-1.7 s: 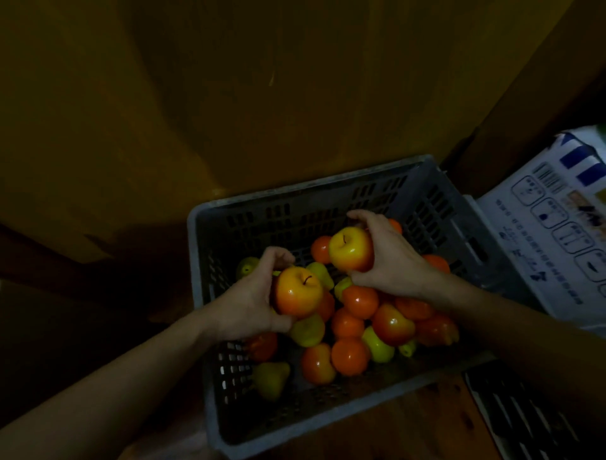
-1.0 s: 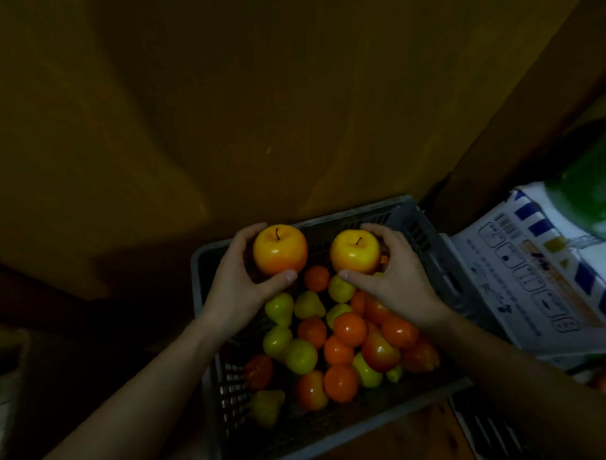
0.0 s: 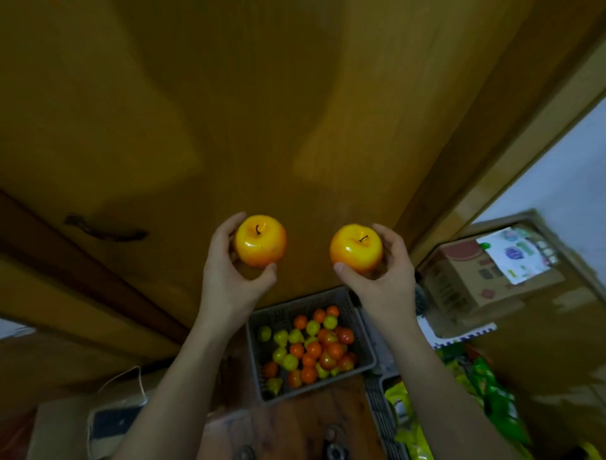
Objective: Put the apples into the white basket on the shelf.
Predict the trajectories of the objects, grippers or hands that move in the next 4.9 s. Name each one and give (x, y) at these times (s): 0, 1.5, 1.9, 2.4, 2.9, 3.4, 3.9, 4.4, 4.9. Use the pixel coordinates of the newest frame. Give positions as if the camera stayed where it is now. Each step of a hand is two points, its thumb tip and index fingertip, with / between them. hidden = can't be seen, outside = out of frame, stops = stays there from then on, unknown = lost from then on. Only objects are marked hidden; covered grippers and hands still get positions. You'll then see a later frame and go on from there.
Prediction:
yellow-red apple: (260, 240) outside hidden hidden hidden hidden hidden hidden hidden
left hand: (276, 266)/(246, 216) outside unknown

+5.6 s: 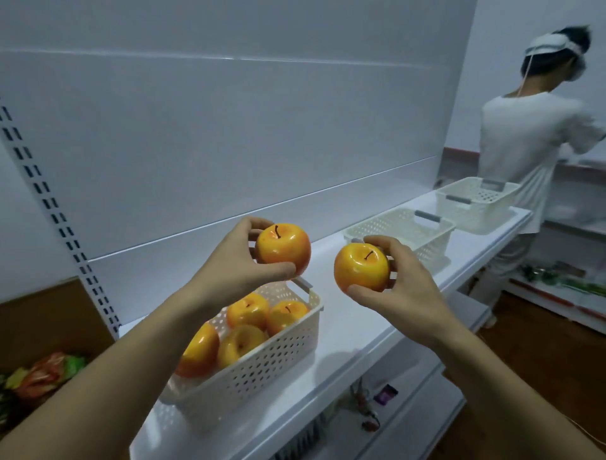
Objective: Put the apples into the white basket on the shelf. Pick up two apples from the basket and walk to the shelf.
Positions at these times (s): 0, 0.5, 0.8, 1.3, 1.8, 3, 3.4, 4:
yellow-red apple: (283, 250) (366, 217) (383, 209) (393, 231) (388, 238) hidden hidden hidden
yellow-red apple: (362, 269) (444, 216) (428, 202) (412, 221) (408, 229) hidden hidden hidden
left hand: (299, 270)/(279, 224) (374, 233)/(362, 200) (390, 223)/(379, 196) (397, 243)/(393, 218) (390, 248)/(391, 223) (105, 308)/(77, 254) outside unknown
right hand: (350, 292)/(365, 239) (433, 231)/(448, 193) (421, 214)/(427, 184) (411, 231)/(405, 211) (413, 238)/(401, 218) (185, 280)/(163, 231) outside unknown

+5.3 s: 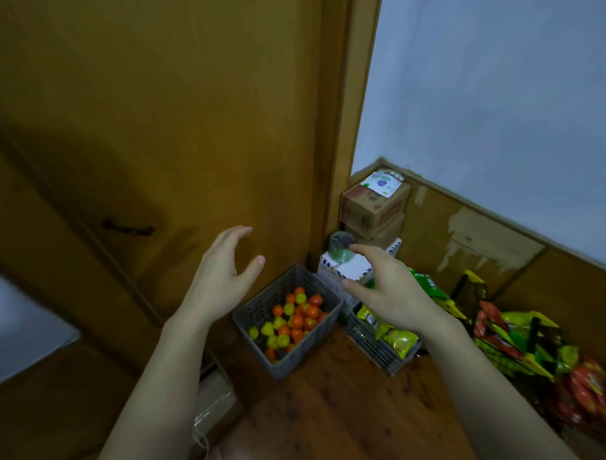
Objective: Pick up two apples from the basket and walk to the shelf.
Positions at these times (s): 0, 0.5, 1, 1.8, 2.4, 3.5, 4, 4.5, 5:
yellow-red apple: (305, 309) (305, 309) (305, 309) (305, 309) (305, 307) (280, 306) (280, 301) (278, 289) (273, 240)
yellow-red apple: (315, 301) (315, 301) (315, 301) (315, 301) (309, 301) (300, 296) (299, 293) (300, 282) (304, 232)
left hand: (262, 254)/(251, 224) (282, 208)/(272, 192) (280, 261)/(273, 250) (299, 308)/(296, 300) (308, 314)/(304, 303) (283, 313)/(277, 301) (284, 309)/(276, 294) (283, 297)/(275, 285) (281, 250)/(265, 235)
right hand: (341, 278)/(350, 240) (339, 221)/(339, 204) (319, 261)/(319, 250) (315, 299)/(309, 290) (316, 304)/(314, 301) (299, 305)/(301, 289) (299, 302)/(299, 286) (297, 290)/(301, 275) (298, 240)/(305, 222)

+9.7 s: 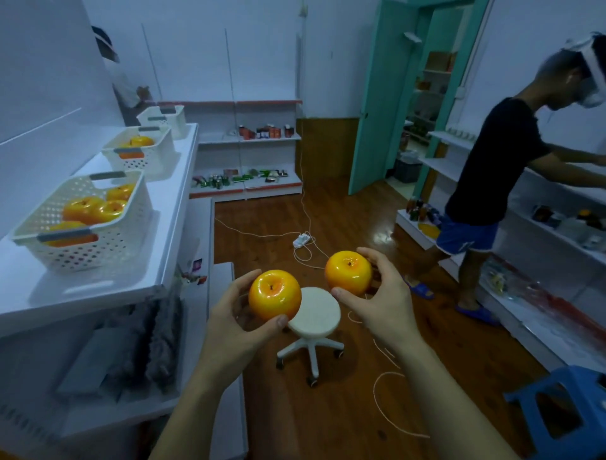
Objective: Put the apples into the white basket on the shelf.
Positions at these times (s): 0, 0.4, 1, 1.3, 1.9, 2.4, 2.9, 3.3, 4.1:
yellow-red apple: (275, 296) (274, 224) (279, 166) (254, 150) (166, 102) (149, 123) (150, 144) (151, 149) (157, 141)
yellow-red apple: (348, 273) (330, 212) (312, 160) (283, 141) (194, 98) (157, 117) (155, 133) (156, 138) (162, 136)
left hand: (286, 324)/(263, 272) (284, 241)/(267, 211) (289, 175)/(268, 161) (263, 160)/(242, 145) (176, 112)/(147, 98) (161, 130)/(135, 125) (154, 153)/(138, 144) (152, 157)/(140, 149) (153, 137)/(127, 126)
right hand: (331, 291)/(357, 248) (319, 227)/(337, 198) (306, 173)/(312, 153) (278, 156)/(280, 136) (190, 112)/(182, 92) (158, 128)/(144, 116) (160, 143)/(145, 136) (161, 149)/(151, 142) (156, 119)/(149, 113)

